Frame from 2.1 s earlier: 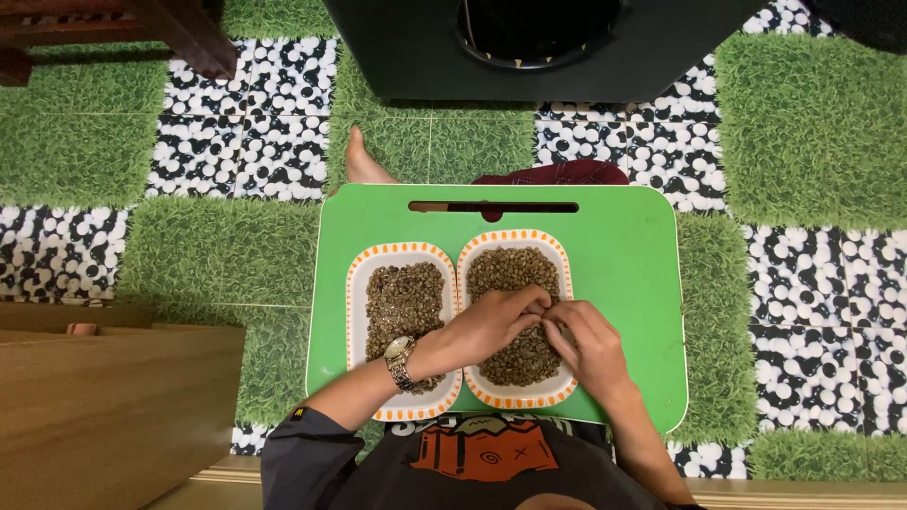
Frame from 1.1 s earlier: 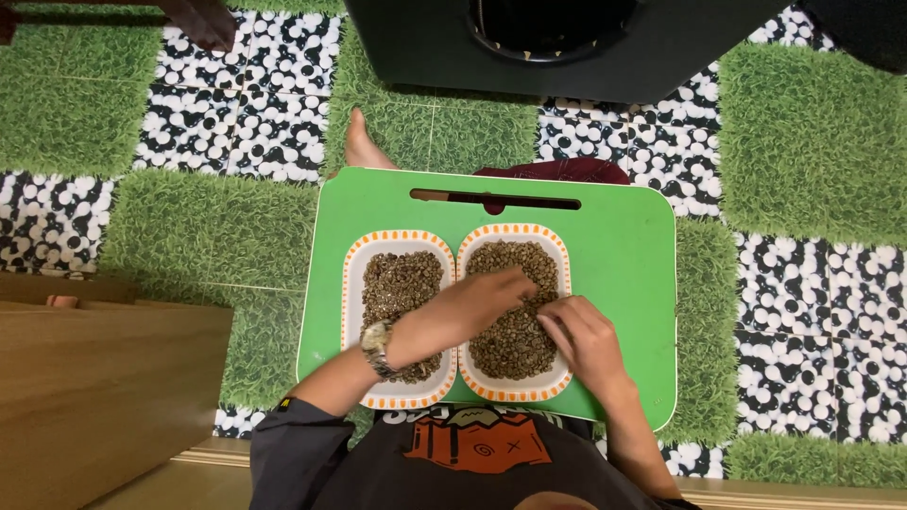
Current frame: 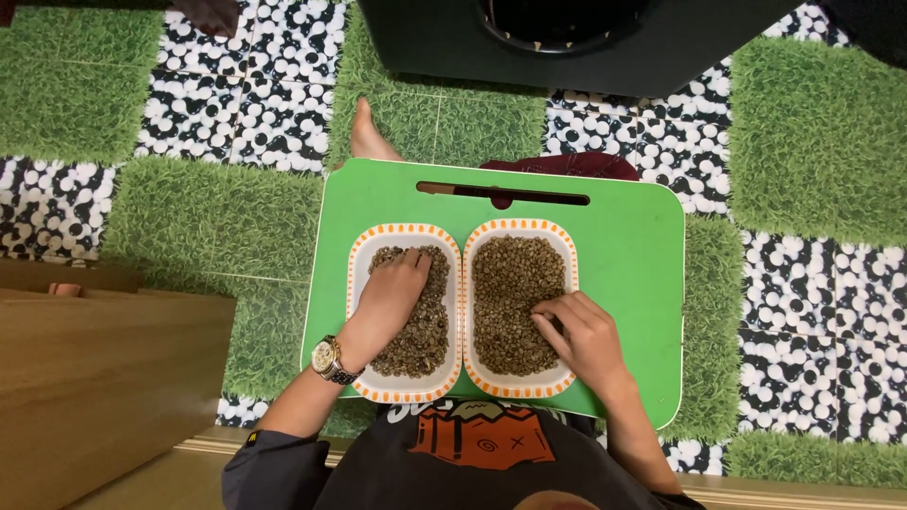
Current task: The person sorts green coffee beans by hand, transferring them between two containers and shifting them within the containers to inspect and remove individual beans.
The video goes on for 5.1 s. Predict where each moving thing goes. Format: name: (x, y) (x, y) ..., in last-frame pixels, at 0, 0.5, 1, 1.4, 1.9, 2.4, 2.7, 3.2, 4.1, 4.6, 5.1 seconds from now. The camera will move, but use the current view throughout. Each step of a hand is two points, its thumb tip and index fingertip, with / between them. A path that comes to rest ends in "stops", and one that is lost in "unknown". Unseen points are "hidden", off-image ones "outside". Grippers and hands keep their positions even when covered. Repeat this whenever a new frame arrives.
small handful of green coffee beans: hidden hidden hidden (510, 321) (520, 324) (533, 328) (540, 327) (535, 321) (538, 321) (544, 323) (550, 326)
left hand: (406, 280)/(417, 262) (399, 288)/(422, 272) (409, 292)/(429, 278) (493, 319)/(504, 315) (501, 322)/(512, 317) (507, 326)/(525, 316) (515, 326)/(533, 317) (509, 324)/(527, 312) (502, 325)/(526, 309) (503, 332)/(537, 299) (506, 320)/(522, 301)
right hand: (536, 314)/(537, 311) (532, 315)/(533, 312) (527, 316)/(526, 313) (497, 323)/(502, 309) (508, 321)/(513, 311) (514, 319)/(516, 308) (524, 316)/(526, 304) (522, 313)/(521, 300) (530, 315)/(524, 302) (535, 320)/(533, 311) (536, 317)/(538, 314)

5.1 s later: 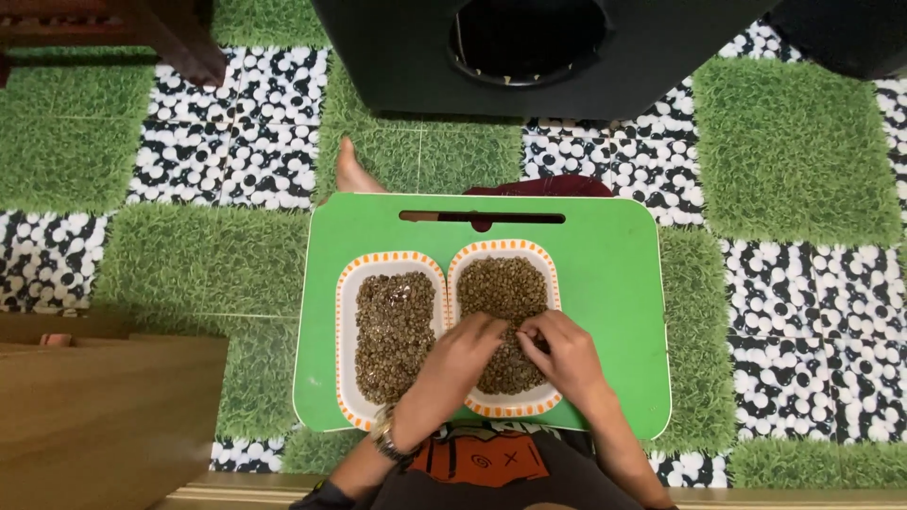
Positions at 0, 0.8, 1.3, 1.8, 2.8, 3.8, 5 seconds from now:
left hand: (493, 338)/(508, 319) (402, 329)/(412, 312) (397, 327)/(417, 307) (446, 344)/(466, 327) (479, 339)/(497, 338) (486, 332)/(500, 331) (478, 333)/(519, 311)
right hand: (524, 333)/(526, 331) (506, 331)/(509, 332) (504, 332)/(506, 332) (503, 332)/(502, 327) (500, 340)/(504, 327) (506, 342)/(509, 328) (526, 325)/(531, 322)

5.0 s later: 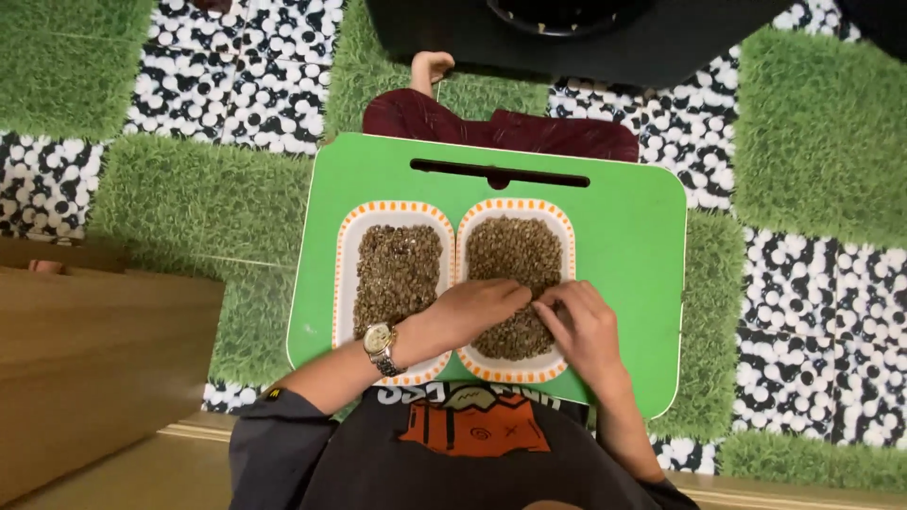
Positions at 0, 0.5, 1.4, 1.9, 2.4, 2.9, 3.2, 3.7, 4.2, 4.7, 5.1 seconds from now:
small handful of green coffee beans: hidden hidden (546, 315) (536, 315) (522, 316) (517, 316) (519, 321) (549, 317) (550, 312) (544, 313) (539, 314)
left hand: (487, 306)/(532, 287) (487, 310)/(522, 289) (416, 279)/(428, 262) (428, 278)/(429, 272) (416, 286)/(432, 272) (406, 287)/(422, 267) (461, 303)/(487, 285) (504, 311)/(541, 290) (484, 315)/(537, 286) (427, 285)/(410, 260) (412, 280)/(416, 267)
right hand: (538, 303)/(543, 301) (540, 303)/(541, 303) (528, 307)/(529, 304) (518, 306)/(520, 304) (503, 310)/(505, 303) (498, 311)/(501, 305) (499, 311)/(501, 308) (529, 307)/(535, 304) (535, 302)/(537, 297) (525, 304)/(528, 301) (519, 307)/(524, 302)

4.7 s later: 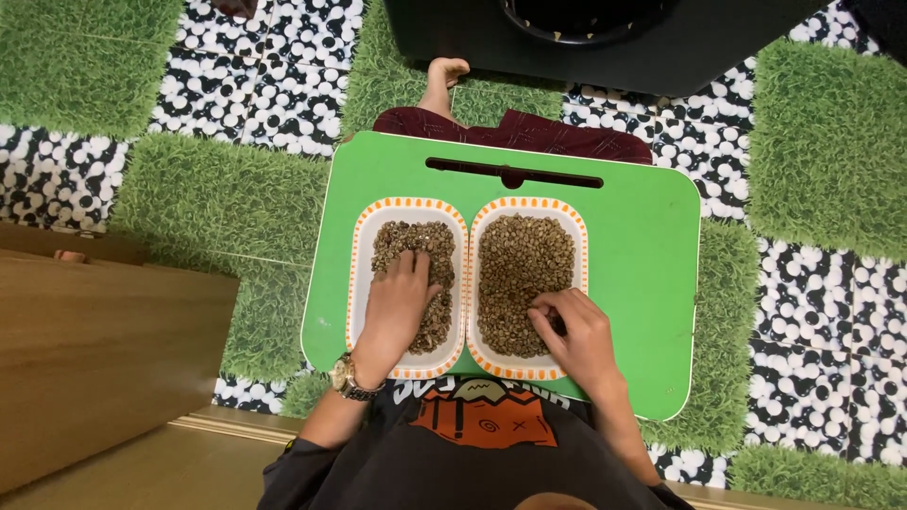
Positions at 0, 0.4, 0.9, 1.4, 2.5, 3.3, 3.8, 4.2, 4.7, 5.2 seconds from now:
left hand: (437, 287)/(421, 263) (422, 282)/(426, 270) (428, 275)/(428, 273) (477, 314)/(497, 301) (480, 313)/(517, 290) (408, 281)/(419, 265) (404, 281)/(419, 265) (413, 277)/(425, 271) (435, 282)/(436, 279) (465, 295)/(460, 292)
right hand: (533, 308)/(536, 305) (526, 310)/(531, 306) (526, 311)/(529, 306) (519, 309)/(520, 307) (537, 309)/(536, 305) (548, 311)/(553, 304) (506, 291)/(514, 282) (479, 274)/(491, 266) (448, 272)/(442, 261) (473, 287)/(473, 284)

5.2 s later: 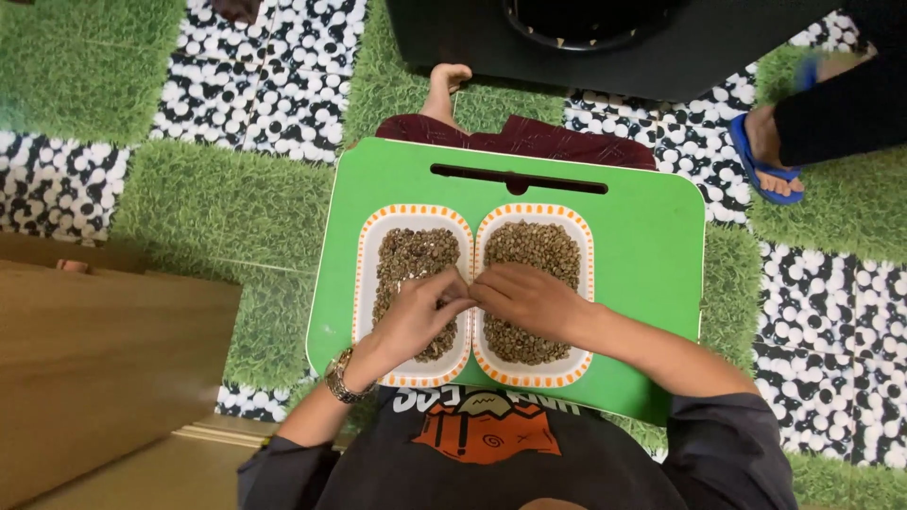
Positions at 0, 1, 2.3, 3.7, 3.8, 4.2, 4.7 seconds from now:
left hand: (470, 304)/(465, 300) (540, 286)/(542, 276) (435, 300)/(420, 271) (392, 302)/(407, 272) (395, 303)/(407, 275) (404, 288)/(399, 276) (406, 291)/(404, 281)
right hand: (478, 295)/(478, 292) (552, 296)/(562, 298) (457, 288)/(454, 249) (450, 282)/(437, 261) (449, 284)/(434, 267) (445, 279)/(427, 264) (444, 273)/(443, 270)

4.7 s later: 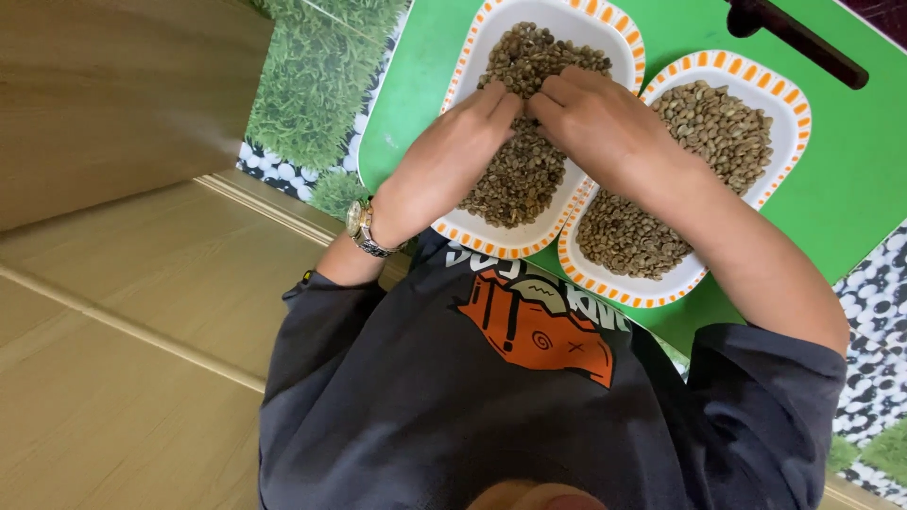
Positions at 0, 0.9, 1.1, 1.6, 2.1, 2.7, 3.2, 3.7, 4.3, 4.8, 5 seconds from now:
small handful of green coffee beans: hidden hidden hidden hidden hidden hidden hidden (673, 202) (698, 209) (694, 205) (686, 202)
left hand: (503, 134)/(508, 118) (499, 134)/(527, 114) (499, 129)/(525, 114) (497, 131)/(530, 116) (499, 123)/(531, 110) (519, 121)/(546, 105) (497, 120)/(523, 100) (581, 186)/(616, 164) (658, 197)/(696, 199) (645, 193)/(670, 185) (610, 184)/(668, 181)
right hand: (555, 124)/(555, 120) (600, 136)/(605, 124) (639, 184)/(648, 181) (653, 216)/(668, 201) (648, 194)/(658, 183) (663, 191)/(677, 190) (651, 200)/(661, 192) (653, 194)/(657, 186) (679, 204)/(674, 202) (674, 214)/(686, 212) (667, 211)/(683, 207)

